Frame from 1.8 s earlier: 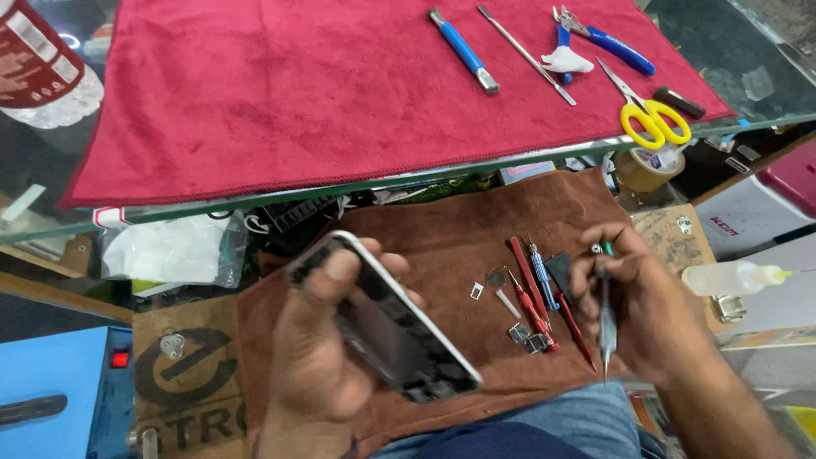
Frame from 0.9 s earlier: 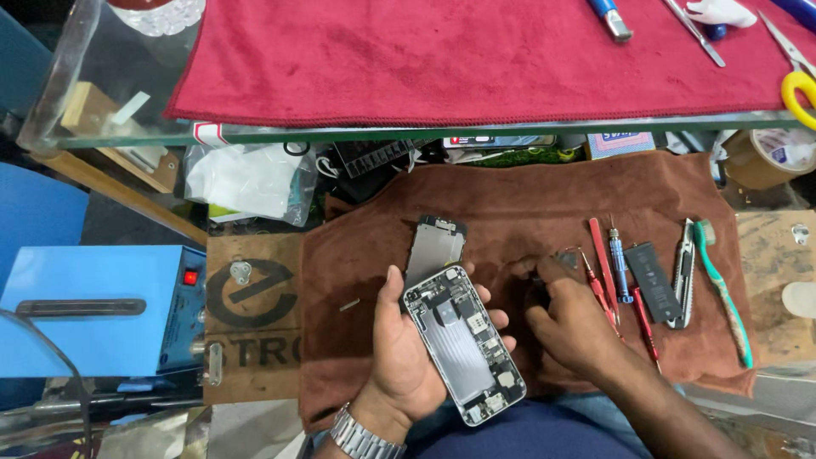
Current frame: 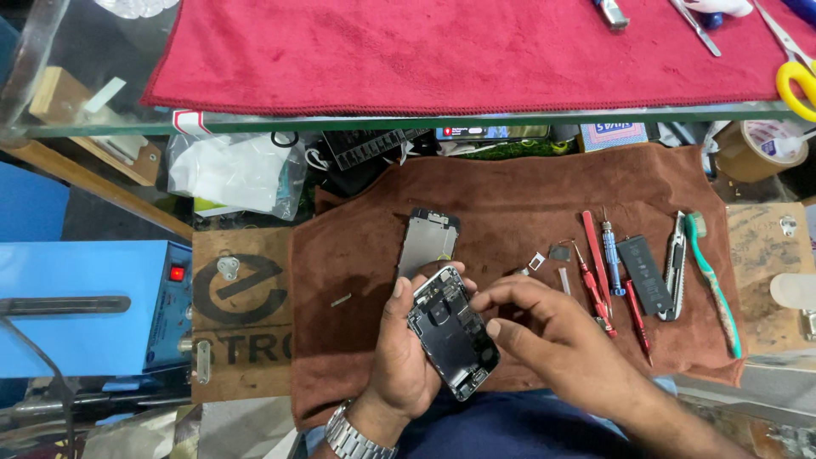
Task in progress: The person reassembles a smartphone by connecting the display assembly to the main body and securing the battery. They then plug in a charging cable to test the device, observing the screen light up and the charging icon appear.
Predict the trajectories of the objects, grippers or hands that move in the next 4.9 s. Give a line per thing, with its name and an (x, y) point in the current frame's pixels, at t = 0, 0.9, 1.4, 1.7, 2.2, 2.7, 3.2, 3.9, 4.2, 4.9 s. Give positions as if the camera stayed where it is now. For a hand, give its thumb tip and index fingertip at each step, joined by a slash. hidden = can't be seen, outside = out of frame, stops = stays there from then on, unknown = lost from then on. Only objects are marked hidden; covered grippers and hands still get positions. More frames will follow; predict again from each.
open smartphone body: (451, 331) (451, 332) (385, 298) (360, 294) (362, 291) (355, 292) (441, 305) stops
phone display assembly: (425, 255) (425, 255) (425, 255) (425, 255) (425, 255) (428, 271) (558, 230) (432, 254) (392, 196) (396, 197)
small yellow rubber band: (445, 259) (445, 259) (445, 259) (445, 259) (445, 259) (445, 259) (575, 246) (464, 251) (415, 186) (421, 195)
left hand: (396, 277)/(458, 268) (410, 288)/(463, 275) (320, 263)/(366, 242) (355, 262)/(346, 246) (362, 261)/(348, 249) (335, 262)/(332, 244) (431, 284)/(414, 241) (449, 284)/(448, 261) (412, 216)/(405, 196) (420, 226)/(409, 202)
right hand: (496, 330)/(476, 312) (486, 335)/(467, 309) (663, 255)/(662, 234) (666, 280)/(669, 261) (527, 276)/(527, 248) (453, 248)/(461, 226) (607, 210)/(596, 197) (511, 250)/(492, 230) (483, 261)/(479, 250) (450, 281)/(441, 239)

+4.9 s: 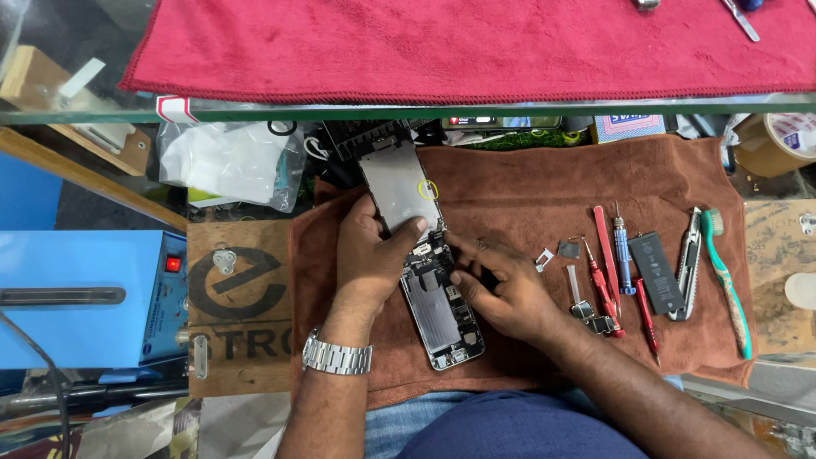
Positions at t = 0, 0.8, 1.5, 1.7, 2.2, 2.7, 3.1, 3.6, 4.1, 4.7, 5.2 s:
right hand: (455, 280)/(447, 236) (455, 261)/(443, 239) (454, 259)/(444, 241) (450, 258)/(446, 246) (453, 253)/(443, 241) (453, 256)/(446, 233) (452, 259)/(446, 240) (446, 258)/(440, 234) (449, 259)/(445, 241) (454, 264)/(444, 239) (459, 262)/(448, 254)

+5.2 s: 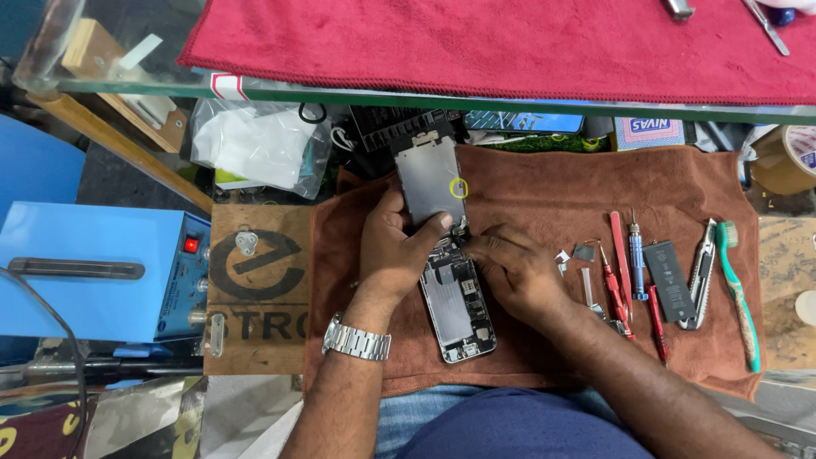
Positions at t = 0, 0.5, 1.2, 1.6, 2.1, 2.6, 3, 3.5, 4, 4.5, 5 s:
phone display assembly: (431, 184) (442, 199) (441, 203) (439, 203) (447, 208) (446, 209) (454, 216) stops
small yellow rubber band: (458, 189) (468, 205) (467, 208) (465, 208) (470, 214) (469, 214) (476, 220) (477, 223) (474, 221) (474, 221) (500, 240)
left hand: (453, 217)/(440, 195) (450, 228)/(447, 222) (450, 230)/(444, 224) (447, 230)/(442, 222) (452, 233)/(444, 228) stops
right hand: (479, 257)/(469, 249) (480, 259)/(457, 246) (484, 277)/(457, 249) (483, 274)/(459, 250) (480, 274)/(456, 247) (479, 271)/(456, 249) (477, 270)/(455, 247) (477, 272)/(454, 246) (478, 273)/(453, 247) (487, 239)/(490, 220) (512, 244)/(512, 236)

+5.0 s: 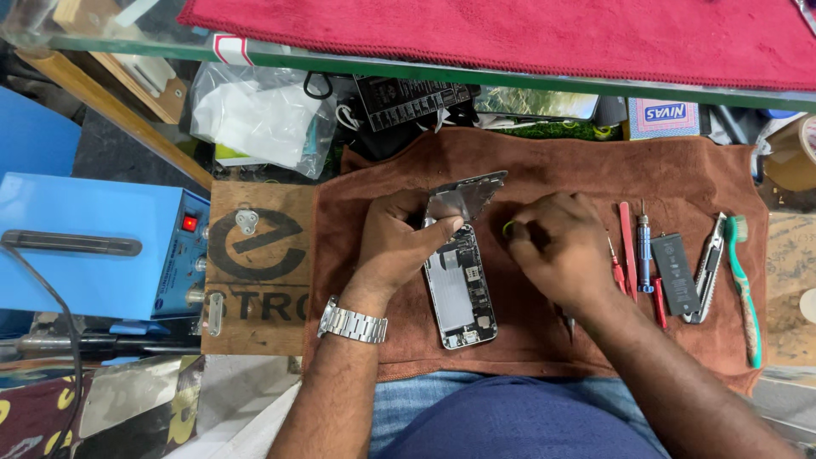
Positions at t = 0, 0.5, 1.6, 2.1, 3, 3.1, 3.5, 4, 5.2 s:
phone display assembly: (464, 200) (464, 199) (464, 200) (467, 218) (463, 220) (467, 220) (464, 225) (464, 213) (466, 220)
right hand: (520, 233)/(522, 224) (479, 245)/(471, 229) (483, 244)/(465, 236) (483, 252)/(463, 240) (484, 255)/(459, 241) (483, 254)/(460, 241) (480, 268)/(464, 244) (491, 277)/(461, 247) (492, 270)/(465, 239)

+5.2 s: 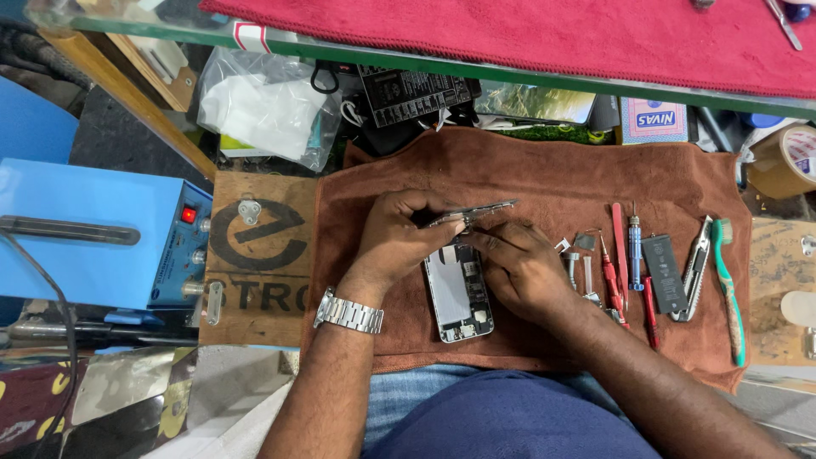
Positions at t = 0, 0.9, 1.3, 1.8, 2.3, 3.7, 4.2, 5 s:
phone display assembly: (471, 213) (471, 233) stops
left hand: (461, 226)/(457, 215) (465, 240)/(462, 224) (461, 241)/(461, 224) (458, 242)/(461, 223) (457, 240)/(462, 220) (463, 238)/(462, 220) stops
right hand: (493, 264)/(468, 233) (485, 270)/(470, 238) (485, 268)/(467, 241) (484, 265)/(469, 243) (487, 276)/(463, 245) (491, 285)/(461, 245) (479, 242)/(484, 218) (470, 241)/(479, 225)

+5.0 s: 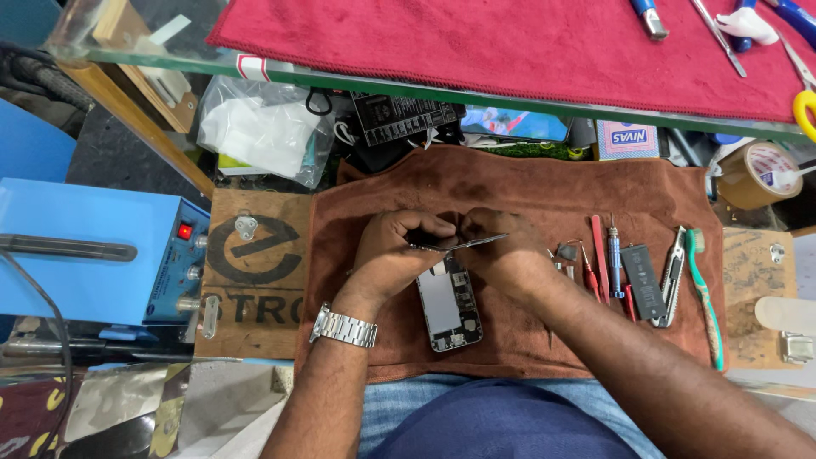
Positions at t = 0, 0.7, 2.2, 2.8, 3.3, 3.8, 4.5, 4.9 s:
right hand: (459, 254)/(467, 238) (467, 265)/(471, 253) (478, 272)/(453, 257) (470, 287)/(454, 259) (462, 295)/(453, 263) (469, 274)/(465, 249) (475, 262)/(456, 257) (477, 264)/(453, 254)

